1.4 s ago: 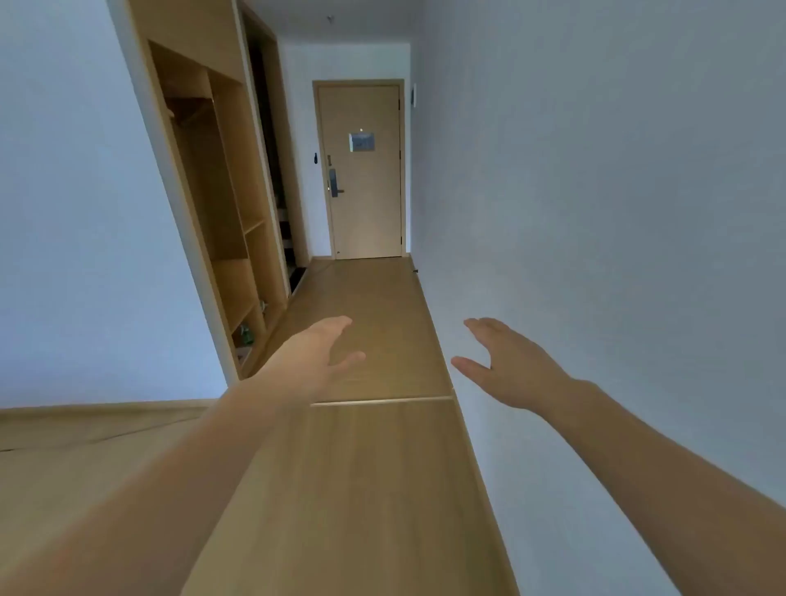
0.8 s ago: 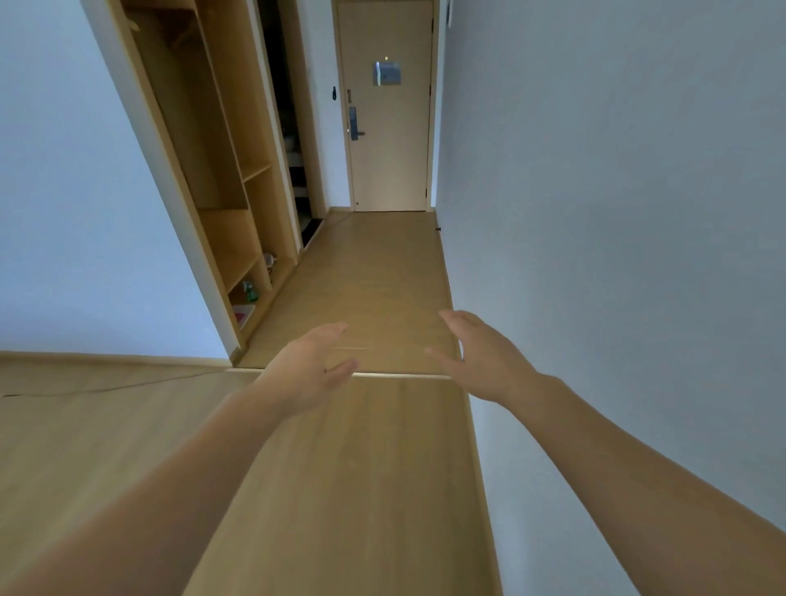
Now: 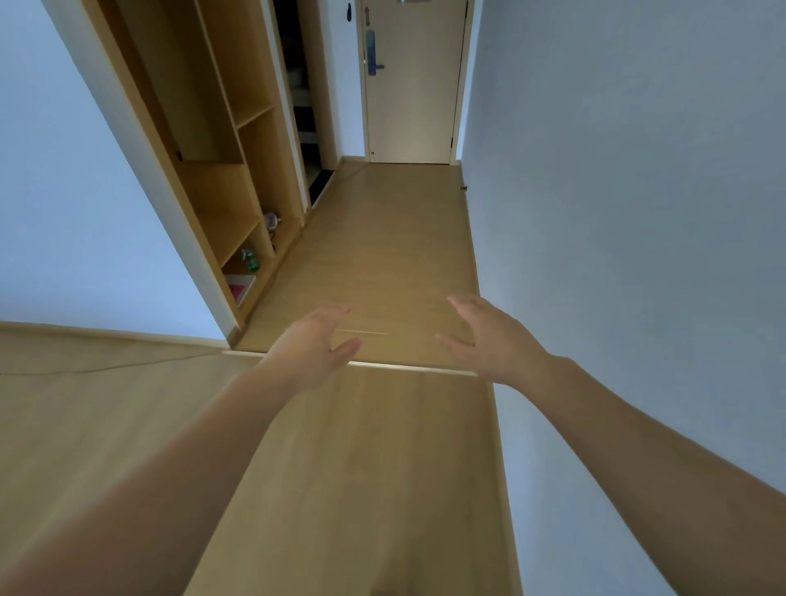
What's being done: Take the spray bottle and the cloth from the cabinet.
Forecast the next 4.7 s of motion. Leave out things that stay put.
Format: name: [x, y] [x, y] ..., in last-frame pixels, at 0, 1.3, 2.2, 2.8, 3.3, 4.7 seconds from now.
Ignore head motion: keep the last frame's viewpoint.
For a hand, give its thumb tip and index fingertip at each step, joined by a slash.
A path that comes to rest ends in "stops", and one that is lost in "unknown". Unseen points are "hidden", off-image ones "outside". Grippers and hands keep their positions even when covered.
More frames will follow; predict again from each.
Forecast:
left hand: [362, 337]/[352, 299] [379, 212]/[367, 199] [330, 170]/[321, 164] [325, 150]/[313, 146] [296, 146]/[285, 143] [214, 133]/[197, 127]
right hand: [437, 331]/[450, 291] [420, 197]/[420, 183] [359, 155]/[358, 145] [346, 132]/[338, 126] [315, 128]/[306, 123] [224, 124]/[210, 120]

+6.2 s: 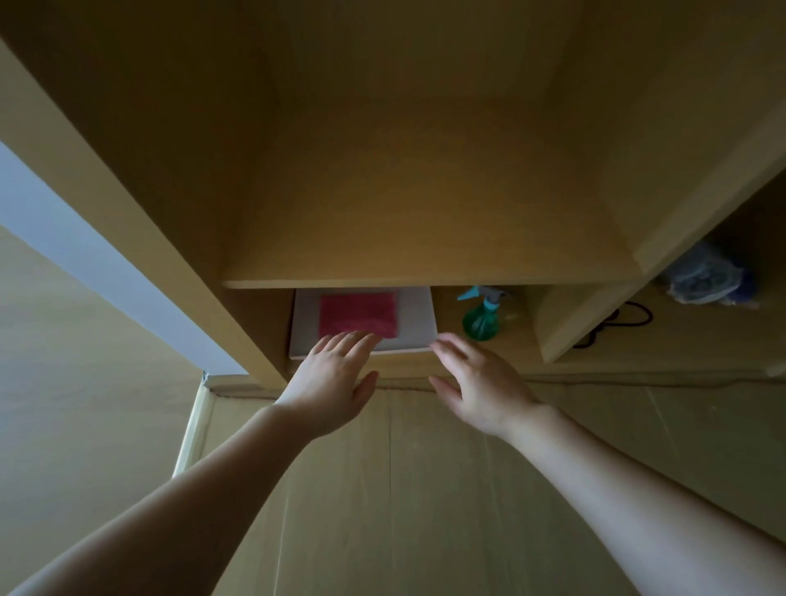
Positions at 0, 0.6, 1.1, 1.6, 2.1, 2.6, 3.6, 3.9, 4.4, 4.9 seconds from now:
teal spray bottle: [481, 315] [481, 315] [481, 315] [470, 321] [423, 376] [378, 390] [302, 404] [300, 402] [308, 399] [359, 395]
pink cloth: [357, 315] [357, 315] [357, 315] [357, 315] [357, 315] [357, 315] [357, 315] [357, 315] [351, 321] [377, 353]
left hand: [374, 371]/[374, 332] [399, 368]/[399, 334] [394, 364]/[394, 330] [395, 367]/[397, 332] [392, 366]/[389, 331] [363, 374]/[358, 357] [294, 385]/[291, 373] [293, 388]/[292, 376] [303, 386]/[300, 377] [354, 376]/[356, 365]
right hand: [432, 377]/[431, 340] [454, 357]/[461, 324] [467, 320]/[480, 280] [485, 331]/[476, 304] [432, 360]/[417, 339] [382, 376]/[372, 365] [351, 359]/[351, 331] [353, 349]/[355, 331] [372, 334]/[375, 317] [389, 338]/[380, 337]

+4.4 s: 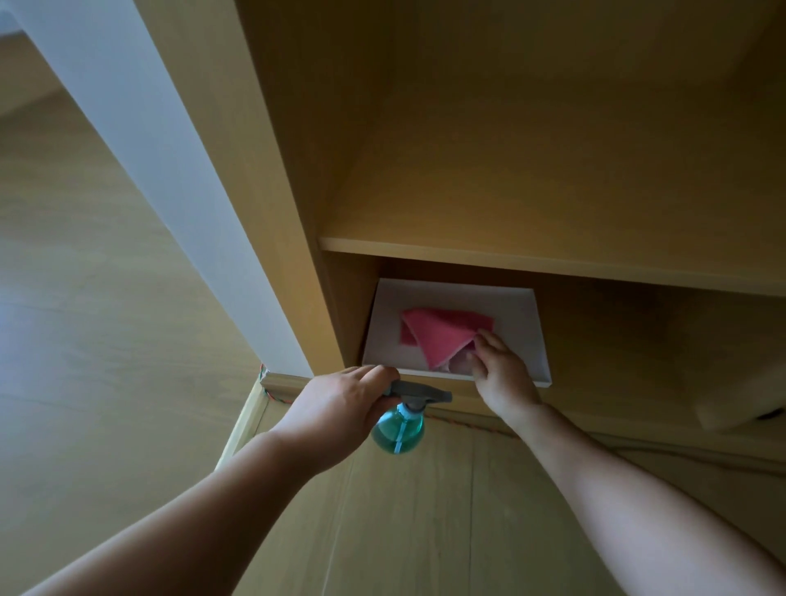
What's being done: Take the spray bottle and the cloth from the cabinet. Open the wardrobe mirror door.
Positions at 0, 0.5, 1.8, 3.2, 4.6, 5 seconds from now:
teal spray bottle: [402, 419] [487, 439] hidden hidden hidden hidden
pink cloth: [445, 334] [500, 372] hidden hidden hidden hidden
left hand: [397, 400]/[394, 387] [470, 399]/[471, 384] unknown
right hand: [472, 353]/[474, 334] [520, 355]/[510, 350] unknown

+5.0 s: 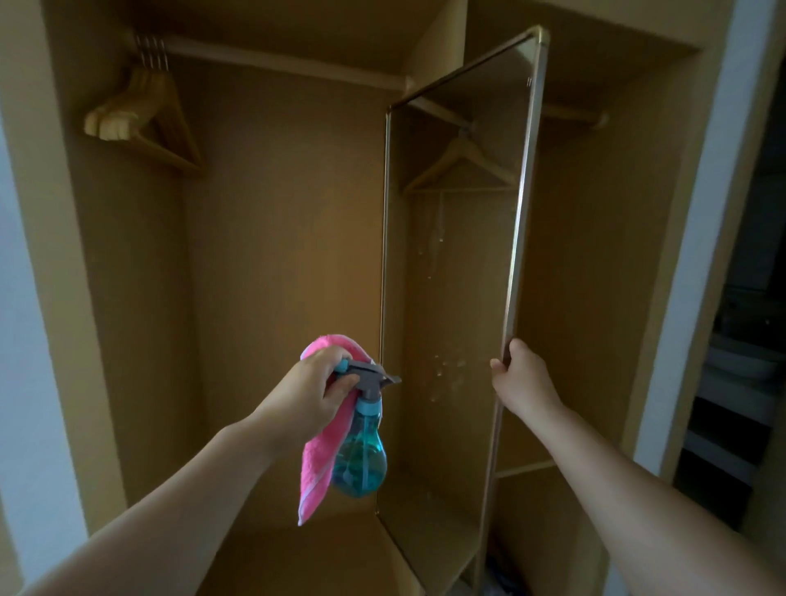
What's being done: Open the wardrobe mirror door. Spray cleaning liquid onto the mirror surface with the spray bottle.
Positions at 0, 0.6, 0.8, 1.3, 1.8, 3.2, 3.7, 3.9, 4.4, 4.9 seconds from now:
teal spray bottle: [362, 440] [427, 417] [442, 411] [449, 410] [453, 417] [508, 348] [555, 263] [555, 264] [540, 265] [519, 265]
pink cloth: [325, 430] [394, 408] [409, 404] [417, 406] [418, 414] [433, 341] [430, 329] [427, 321] [423, 310] [402, 310]
framed mirror door: [450, 313] [448, 319] [443, 316] [434, 314] [466, 304] stops
left hand: [356, 374]/[358, 373] [413, 357]/[418, 354] [425, 352]/[429, 349] [432, 351]/[433, 347] [437, 359]/[437, 350] [426, 318]/[449, 293] [423, 275]/[426, 271] [426, 274]/[424, 267] [412, 256]/[417, 262] [386, 251]/[394, 256]
right hand: [494, 359]/[498, 351] [529, 338]/[532, 327] [525, 336]/[523, 328] [517, 332]/[523, 316] [454, 380]/[447, 367] [498, 270]/[481, 280] [552, 202]/[553, 211] [556, 201]/[555, 213] [536, 201]/[527, 212] [509, 202]/[508, 212]

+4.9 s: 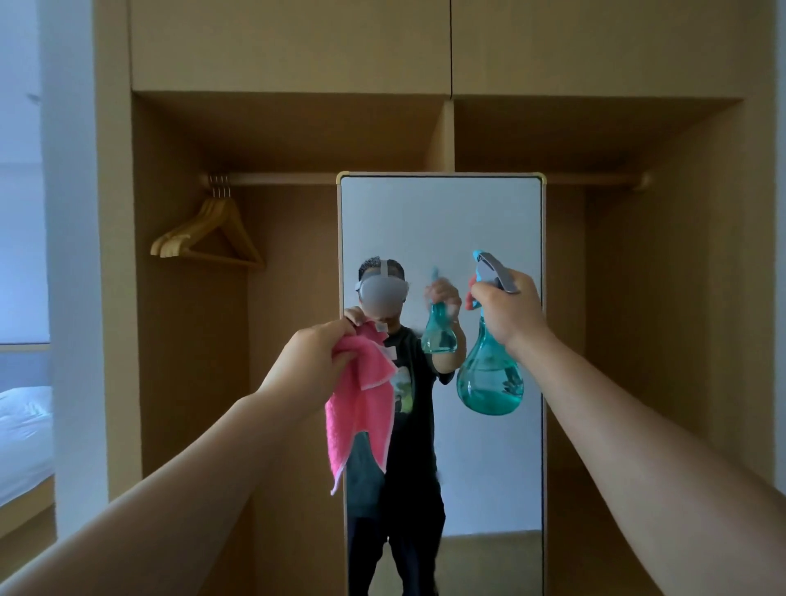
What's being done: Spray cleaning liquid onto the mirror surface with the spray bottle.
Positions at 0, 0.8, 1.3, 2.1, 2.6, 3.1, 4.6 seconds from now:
teal spray bottle: [490, 355] [445, 369] [443, 441] [459, 478] [499, 482] [532, 486] [578, 580]
pink cloth: [360, 403] [330, 411] [328, 455] [335, 472] [370, 476] [395, 480] [432, 546]
left hand: [345, 344]/[353, 348] [314, 353]/[328, 349] [316, 399]/[330, 397] [322, 422]/[333, 425] [357, 426]/[368, 427] [384, 431]/[396, 434] [420, 489]/[429, 495]
right hand: [477, 289]/[468, 301] [428, 300]/[420, 316] [423, 370]/[422, 376] [429, 408]/[437, 417] [469, 401]/[474, 416] [505, 404]/[512, 426] [536, 489]/[538, 498]

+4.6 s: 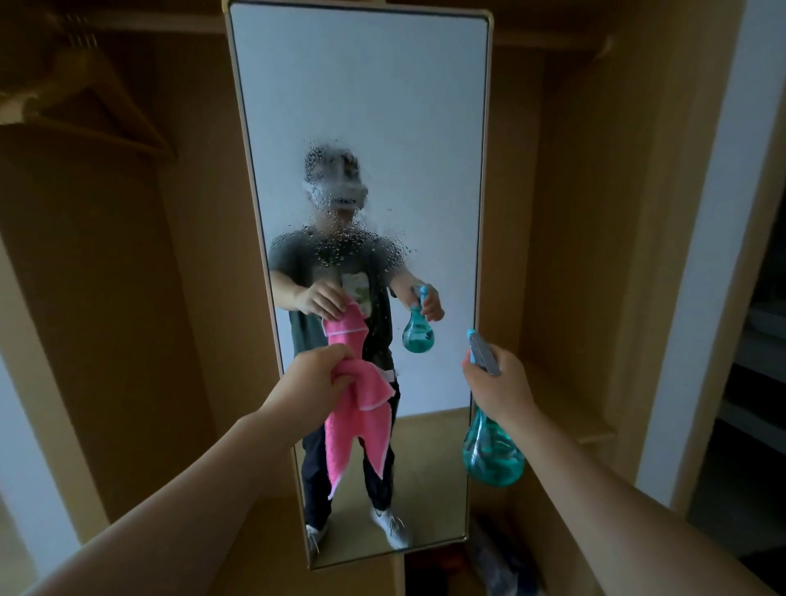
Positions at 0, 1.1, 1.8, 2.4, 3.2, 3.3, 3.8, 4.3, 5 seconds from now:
teal spray bottle: [491, 430] [439, 439] [382, 437] [382, 466] [376, 526] [380, 525] [417, 525] [469, 525] [502, 539]
pink cloth: [360, 415] [272, 441] [212, 456] [223, 462] [231, 497] [236, 495] [269, 494] [306, 497] [320, 504]
left hand: [348, 368]/[357, 373] [255, 429]/[277, 398] [196, 427]/[214, 405] [219, 429]/[239, 416] [227, 460]/[246, 445] [229, 459]/[250, 444] [260, 459]/[286, 447] [295, 465]/[321, 445] [307, 473]/[333, 457]
right hand: [462, 361]/[463, 369] [410, 366]/[412, 379] [352, 366]/[365, 383] [346, 394]/[347, 405] [337, 455]/[340, 467] [341, 455]/[342, 466] [383, 459]/[384, 467] [436, 456]/[437, 462] [469, 461]/[470, 472]

